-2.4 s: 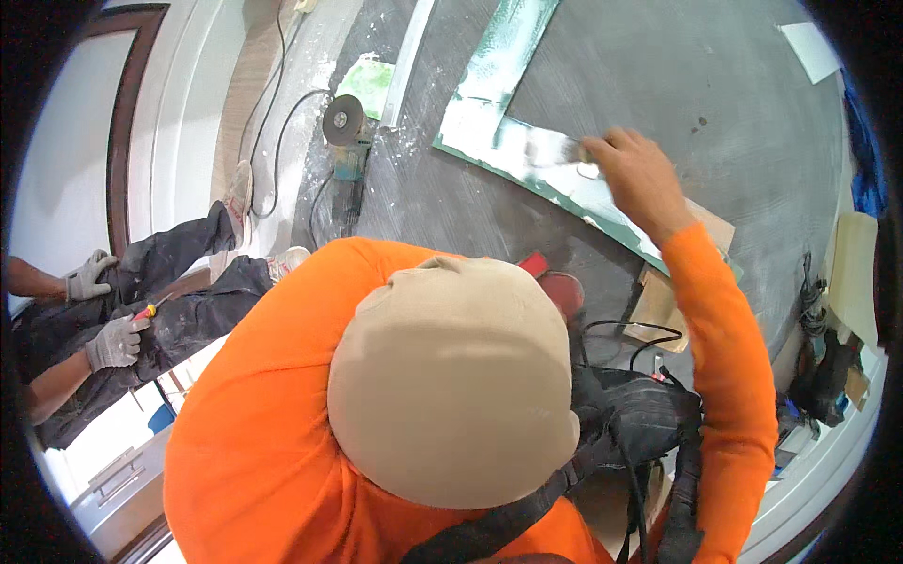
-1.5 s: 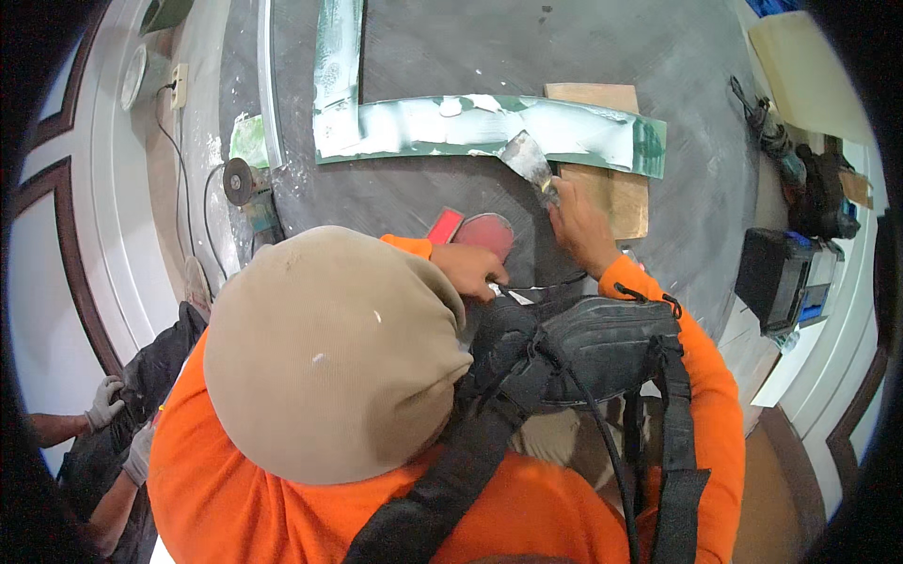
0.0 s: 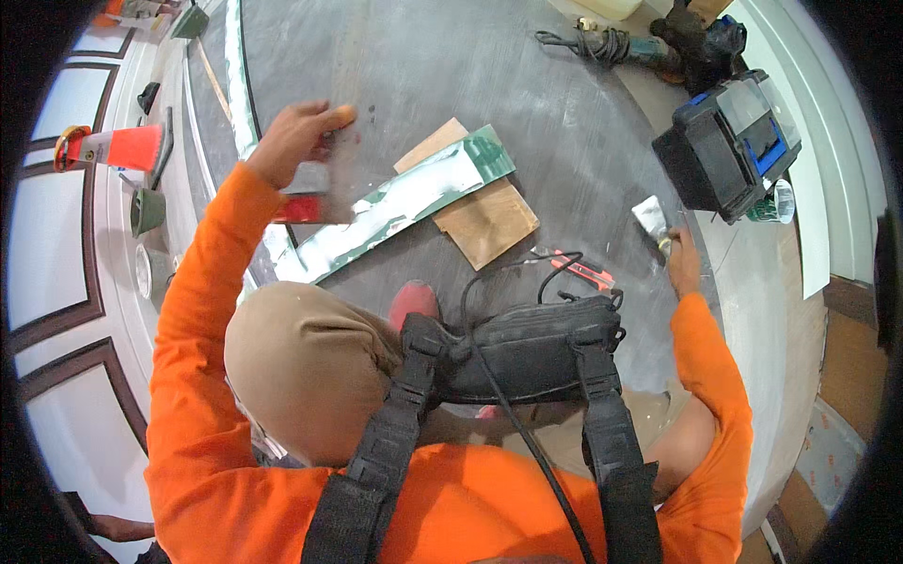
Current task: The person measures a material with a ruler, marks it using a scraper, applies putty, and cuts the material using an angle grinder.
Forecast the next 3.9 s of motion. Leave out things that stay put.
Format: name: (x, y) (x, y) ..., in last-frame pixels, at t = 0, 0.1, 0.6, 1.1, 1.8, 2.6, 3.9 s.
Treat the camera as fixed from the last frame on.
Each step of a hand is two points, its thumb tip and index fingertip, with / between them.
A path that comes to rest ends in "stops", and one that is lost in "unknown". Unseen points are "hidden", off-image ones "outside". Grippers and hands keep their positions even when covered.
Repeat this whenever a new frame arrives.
steel square ruler with red handle: (340, 158) (388, 146) (498, 139) (506, 150) (492, 148) stops
left hand: (352, 116)/(347, 129) (377, 107)/(375, 109) (480, 111)/(480, 117) (480, 95)/(490, 80) (473, 95)/(474, 99) (470, 109)/(468, 112) (475, 112)/(472, 113)
right hand: (676, 241)/(671, 234) (675, 235)/(673, 225) (520, 174)/(513, 175) (538, 181)/(512, 191) (561, 170)/(535, 179) (539, 161)/(534, 171) (532, 163)/(532, 170)

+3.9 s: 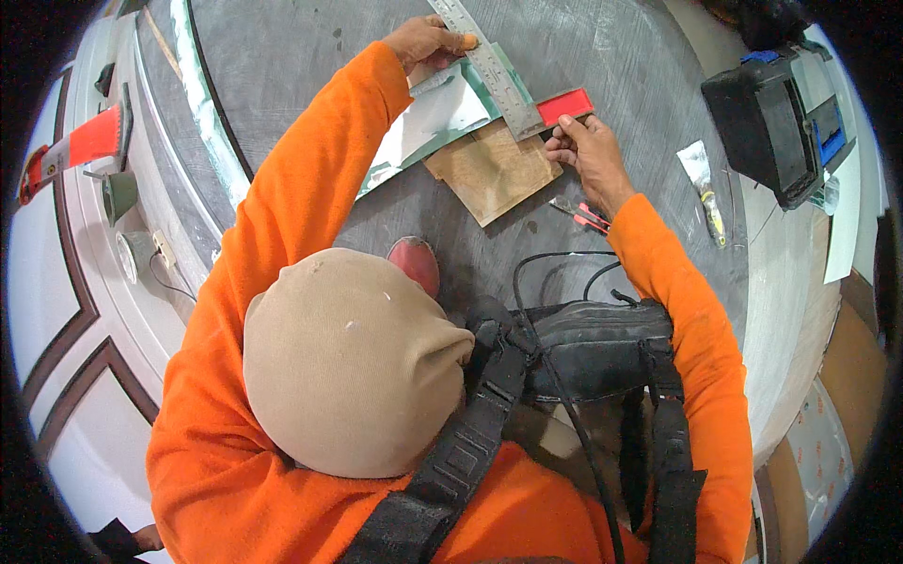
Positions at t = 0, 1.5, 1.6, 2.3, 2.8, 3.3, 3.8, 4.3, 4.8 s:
steel square ruler with red handle: (499, 80) (473, 84) (472, 84) (477, 82) (479, 84) (474, 82) (473, 81) (474, 83) (483, 82)
red and black utility knife: (583, 214) (609, 164) (608, 163) (616, 151) (624, 155) (545, 76) (584, 131) (546, 84) (558, 94)
left hand: (479, 40)/(474, 40) (457, 48)/(454, 45) stops
right hand: (564, 116)/(562, 125) (542, 105)/(558, 110) (548, 107)/(560, 117) (557, 105)/(562, 114) (561, 101)/(569, 107) (494, 82)/(498, 68) (485, 90)/(492, 70) (489, 96)/(497, 80) (504, 104)/(507, 80)

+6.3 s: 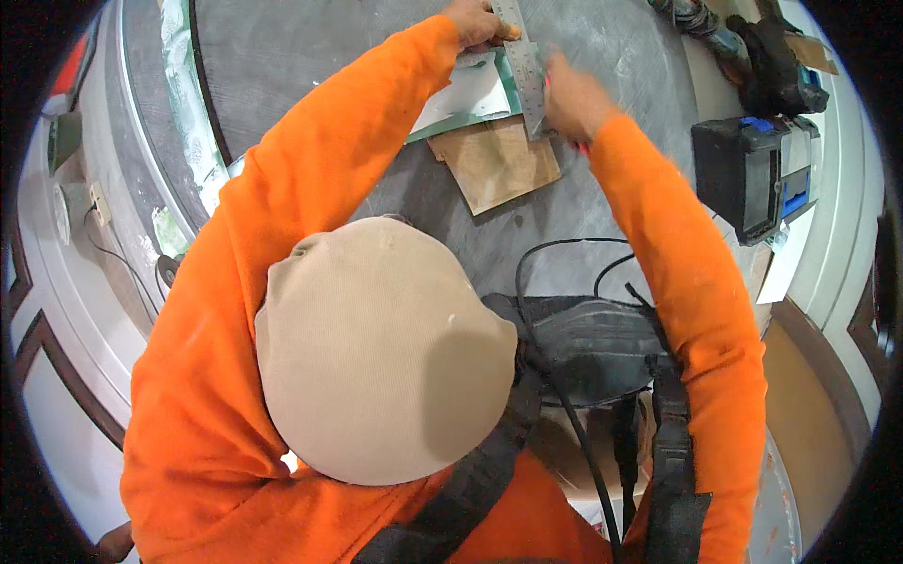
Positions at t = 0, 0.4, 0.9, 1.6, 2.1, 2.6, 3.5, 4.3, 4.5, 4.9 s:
steel square ruler with red handle: (525, 73) (537, 77) (516, 81) (520, 70) outside (304, 6) (310, 11) stops
red and black utility knife: (549, 87) (559, 85) (557, 135) (593, 49) (607, 254) (621, 278) stops
angle grinder with sanding pad and wrapped cord: (713, 31) (713, 31) (713, 31) (713, 31) (738, 31) (749, 31) (691, 33) hidden hidden (724, 92)
left hand: (518, 34)/(509, 29) (538, 35)/(531, 30) (505, 39)/(495, 33) (520, 20)/(505, 19) outside (287, 17)/(294, 28) (335, 36)/(349, 46) unknown
right hand: (547, 102)/(549, 85) (553, 95)/(555, 74) (552, 136)/(556, 118) (587, 35)/(600, 24) (628, 265)/(632, 248) (718, 31)/(721, 12) (720, 38)/(737, 57) unknown

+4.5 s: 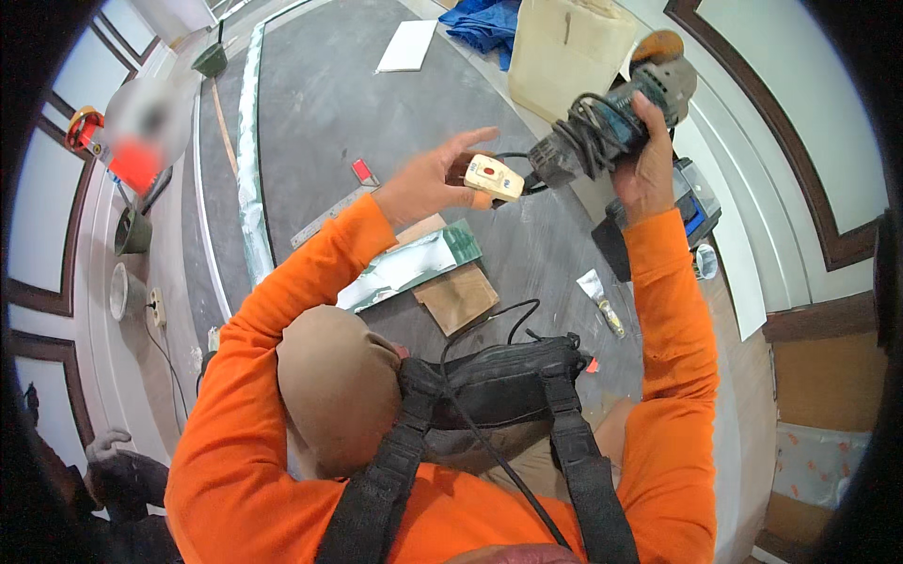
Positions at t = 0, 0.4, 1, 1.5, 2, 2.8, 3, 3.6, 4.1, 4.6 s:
angle grinder with sanding pad and wrapped cord: (615, 123) (581, 178) (595, 170) (594, 153) stops
angle grinder with black cutting disc: (219, 363) (219, 363) (219, 363) (199, 304) (575, 201) (650, 350) (641, 326) (639, 265) (633, 262) (594, 245)
left hand: (486, 202)/(490, 135) (450, 263)/(458, 242) (281, 397)/(249, 376) (270, 303)/(268, 287) (563, 260)/(545, 218) (595, 215)/(590, 225) (628, 269)/(609, 277) (605, 319)/(586, 292) (594, 309)/(576, 283) (567, 305)/(538, 282)
right hand: (632, 93)/(622, 87) (568, 158)/(573, 158) (555, 148)/(568, 138) (398, 286)/(383, 271) (568, 190)/(547, 189) (671, 316)/(659, 313) (666, 291)/(656, 292) (641, 269)/(615, 250) (627, 268)/(599, 251) (558, 255)/(554, 258)

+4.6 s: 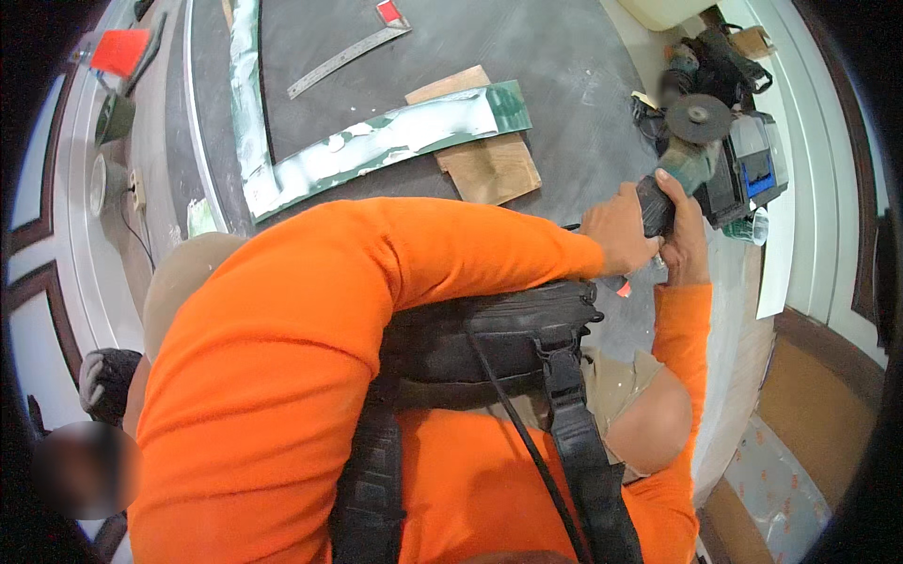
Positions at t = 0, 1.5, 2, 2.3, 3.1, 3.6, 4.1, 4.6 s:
angle grinder with black cutting disc: (674, 178) (555, 158) (556, 156) (558, 156) (556, 152) (556, 148) (553, 139) (554, 135)
left hand: (660, 243)/(624, 194) (408, 263)/(410, 257) (412, 263)/(411, 255) (413, 262)/(411, 255) (412, 260)/(409, 254) (408, 262)/(414, 254) (407, 261)/(411, 254) (406, 252)/(412, 240)
right hand: (667, 171)/(656, 173) (544, 180)/(565, 168) (545, 177)/(566, 165) (546, 178)/(569, 165) (545, 175)/(568, 166) (543, 171)/(567, 160) (542, 162)/(567, 151) (542, 157)/(563, 145)

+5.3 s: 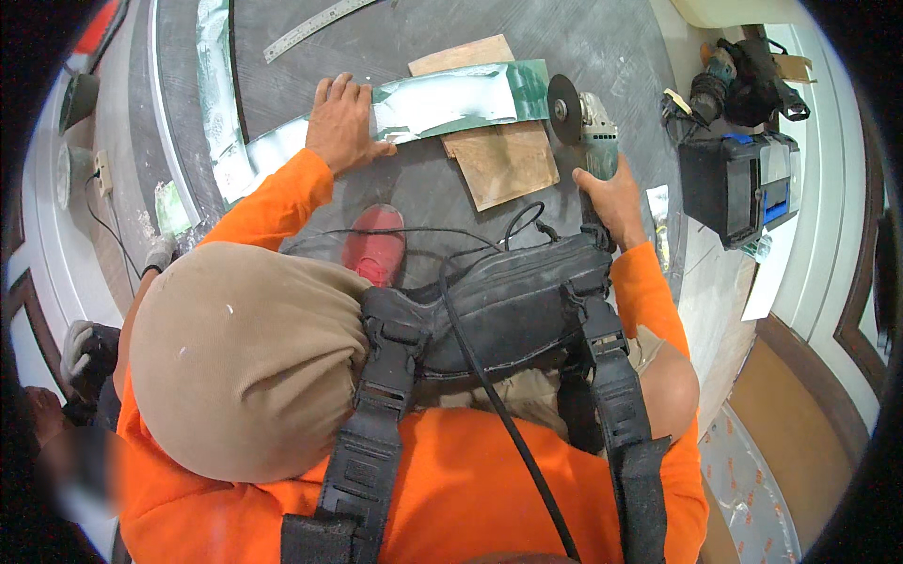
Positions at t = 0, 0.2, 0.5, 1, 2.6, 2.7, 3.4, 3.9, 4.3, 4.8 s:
angle grinder with black cutting disc: (600, 149) (597, 148) (598, 144) (598, 140) (593, 125) (593, 124) (594, 103) (593, 102) (592, 100) (590, 89)
right hand: (583, 173)/(601, 159) (578, 170)/(597, 159) (580, 169)/(600, 155) (579, 165)/(599, 151) (577, 146)/(596, 133) (577, 146)/(597, 133) (576, 124)/(595, 114) (573, 126)/(595, 113) (573, 122)/(592, 112) (572, 112)/(593, 100)

